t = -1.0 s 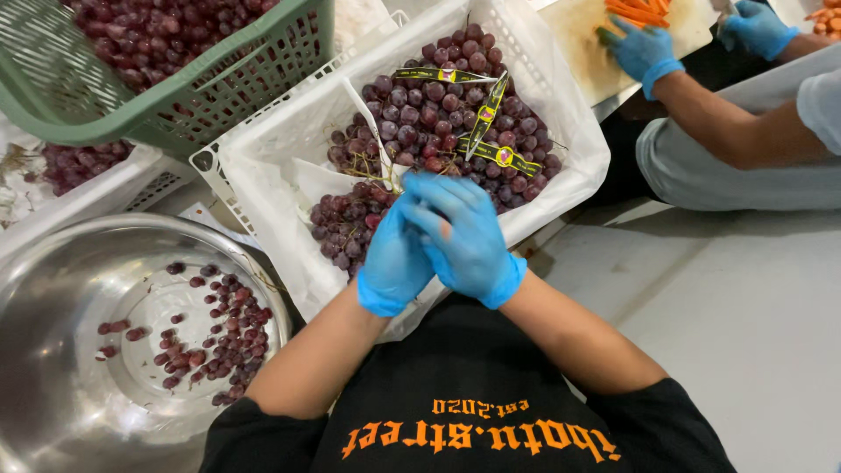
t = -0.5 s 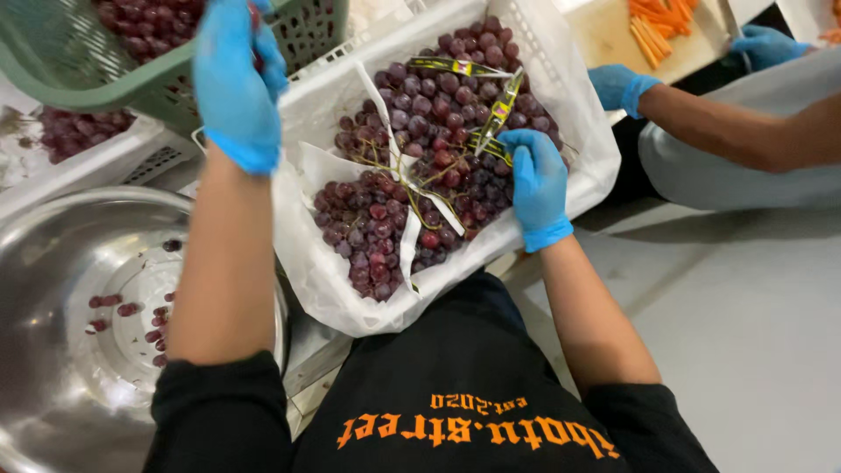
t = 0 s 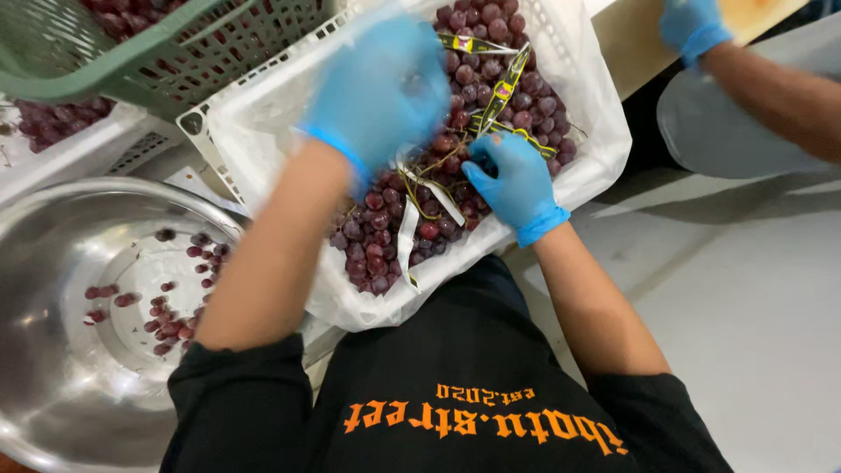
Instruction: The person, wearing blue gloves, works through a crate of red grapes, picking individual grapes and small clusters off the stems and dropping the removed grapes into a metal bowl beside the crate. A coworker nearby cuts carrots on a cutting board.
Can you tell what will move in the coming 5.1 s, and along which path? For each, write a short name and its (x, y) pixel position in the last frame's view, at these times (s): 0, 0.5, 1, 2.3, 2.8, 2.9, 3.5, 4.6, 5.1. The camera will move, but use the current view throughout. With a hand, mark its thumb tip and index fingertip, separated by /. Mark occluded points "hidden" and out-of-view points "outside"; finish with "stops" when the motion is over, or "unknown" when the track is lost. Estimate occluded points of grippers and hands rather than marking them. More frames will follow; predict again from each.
partly stripped red grape bunch on green stem: (440, 164) (459, 162) (450, 180) (450, 168) (465, 184) (465, 183) (456, 163) (429, 126) (459, 167)
right hand: (469, 169)/(475, 153) (466, 157)/(470, 147) (454, 175)/(462, 164) (475, 171)/(487, 146) (483, 173)/(489, 163) (482, 173)/(488, 164) (511, 151)/(501, 139) (509, 163)/(507, 168) (461, 170)/(472, 140)

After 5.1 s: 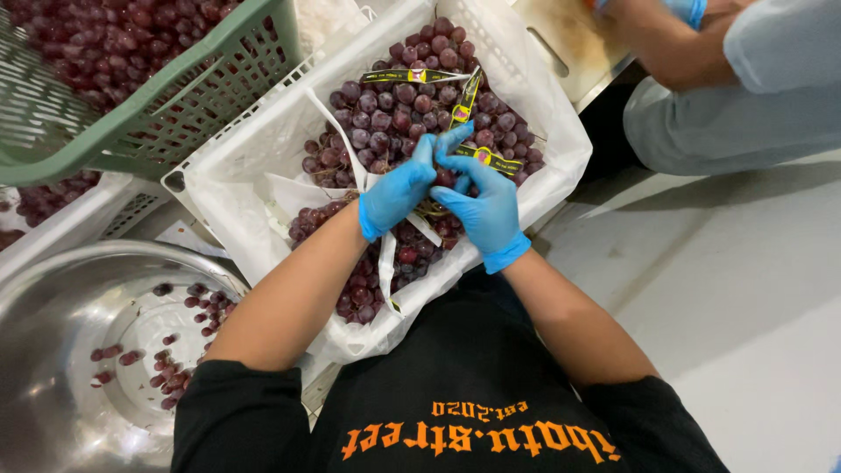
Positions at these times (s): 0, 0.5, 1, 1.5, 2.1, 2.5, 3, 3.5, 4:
partly stripped red grape bunch on green stem: (436, 188) (438, 187) (437, 193) (440, 202) (421, 199) (410, 173) (438, 157) (424, 142) (430, 163)
left hand: (436, 168)/(462, 133) (441, 195)/(444, 164) (435, 184)/(436, 171) (445, 182)/(441, 174) (424, 192)/(421, 188) (398, 153)/(402, 140) (430, 159)/(434, 139) (428, 148)/(427, 123) (422, 155)/(438, 102)
right hand: (439, 191)/(445, 161) (448, 180)/(450, 177) (439, 184)/(439, 172) (444, 186)/(448, 182) (427, 198)/(431, 195) (449, 203)/(465, 181) (465, 35)/(431, 49) (384, 22)/(374, 16) (424, 162)/(433, 132)

